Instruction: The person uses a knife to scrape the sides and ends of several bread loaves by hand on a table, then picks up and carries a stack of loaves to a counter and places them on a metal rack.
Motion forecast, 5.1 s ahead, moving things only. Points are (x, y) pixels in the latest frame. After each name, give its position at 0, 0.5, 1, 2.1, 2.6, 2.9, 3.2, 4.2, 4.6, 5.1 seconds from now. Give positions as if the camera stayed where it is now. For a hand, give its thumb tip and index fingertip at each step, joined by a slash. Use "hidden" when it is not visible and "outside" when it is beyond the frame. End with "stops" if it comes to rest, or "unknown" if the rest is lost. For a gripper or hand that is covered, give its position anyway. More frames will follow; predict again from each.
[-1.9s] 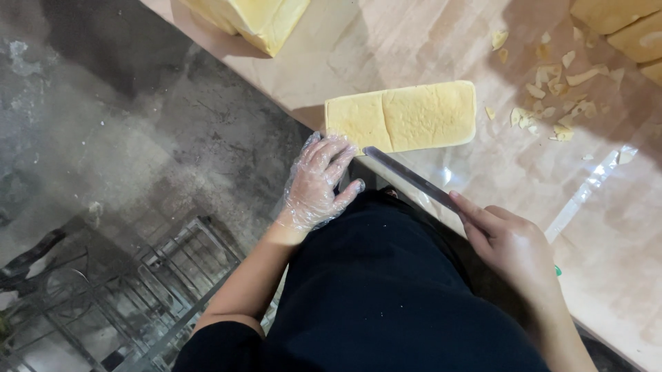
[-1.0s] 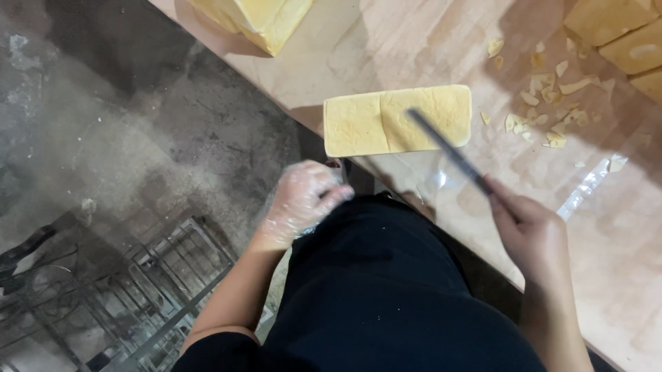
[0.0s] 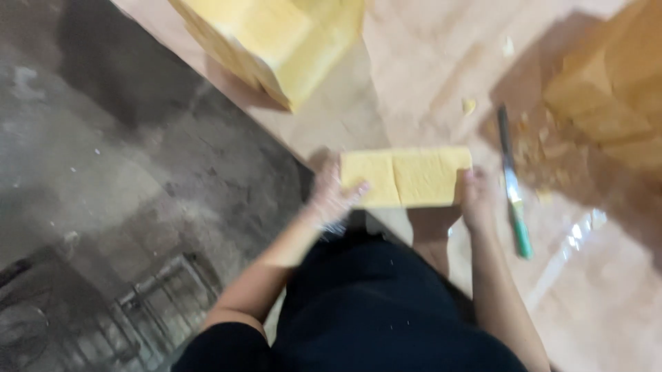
long knife with green handle: (513, 186) (513, 186) (513, 186) (513, 186) (513, 186) (513, 186) (523, 181) (517, 242) (542, 250) (532, 265)
golden bread loaf with crease: (405, 178) outside (371, 8) stops
golden rectangular bread loaf: hidden hidden hidden outside (425, 186) (425, 187) (443, 186) (494, 208) (491, 208) (483, 197)
left hand: (369, 186)/(348, 152) outside (304, 64)/(278, 30) (482, 232)/(499, 166) (386, 200)/(379, 159) (388, 200)/(383, 159) (423, 236)/(437, 155) (467, 244)/(480, 165) (465, 242)/(481, 163) (460, 235)/(474, 154)
right hand: (470, 175)/(467, 171) (330, 33)/outside (397, 74)/(429, 34) (625, 358)/outside (437, 215)/(447, 200) (413, 237)/(413, 230) (519, 227)/(528, 223) (561, 273)/(564, 252) (573, 278)/(584, 261) (571, 293)/(574, 281)

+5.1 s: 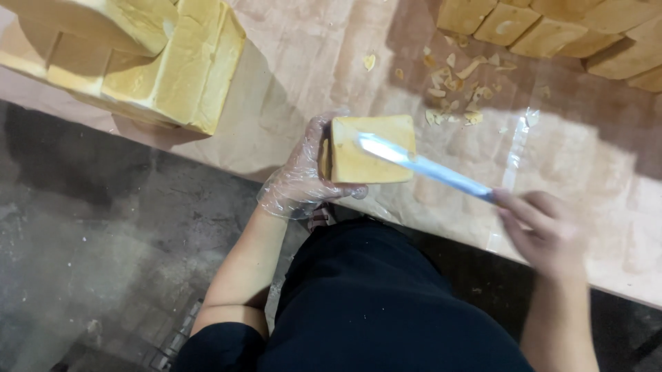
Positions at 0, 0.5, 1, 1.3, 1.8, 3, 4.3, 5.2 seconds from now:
long knife with green handle: (476, 189) (468, 108) (449, 100) (433, 172) (459, 185) (459, 175) (416, 92) (317, 137)
golden rectangular bread loaf: (370, 150) (349, 168) (339, 159) (377, 146) (382, 146) (379, 151) (313, 141) (130, 141)
left hand: (365, 193)/(346, 112) (334, 197)/(319, 134) (344, 201)/(320, 112) (371, 191)/(362, 110) (375, 191)/(362, 116) (372, 193)/(355, 119) (288, 177)/(263, 158) (64, 183)/outside
right hand: (505, 203)/(501, 191) (436, 156)/(433, 142) (431, 151)/(432, 139) (461, 191)/(452, 166) (474, 195)/(466, 174) (480, 195)/(477, 176) (418, 129)/(420, 123) (237, 163)/(223, 105)

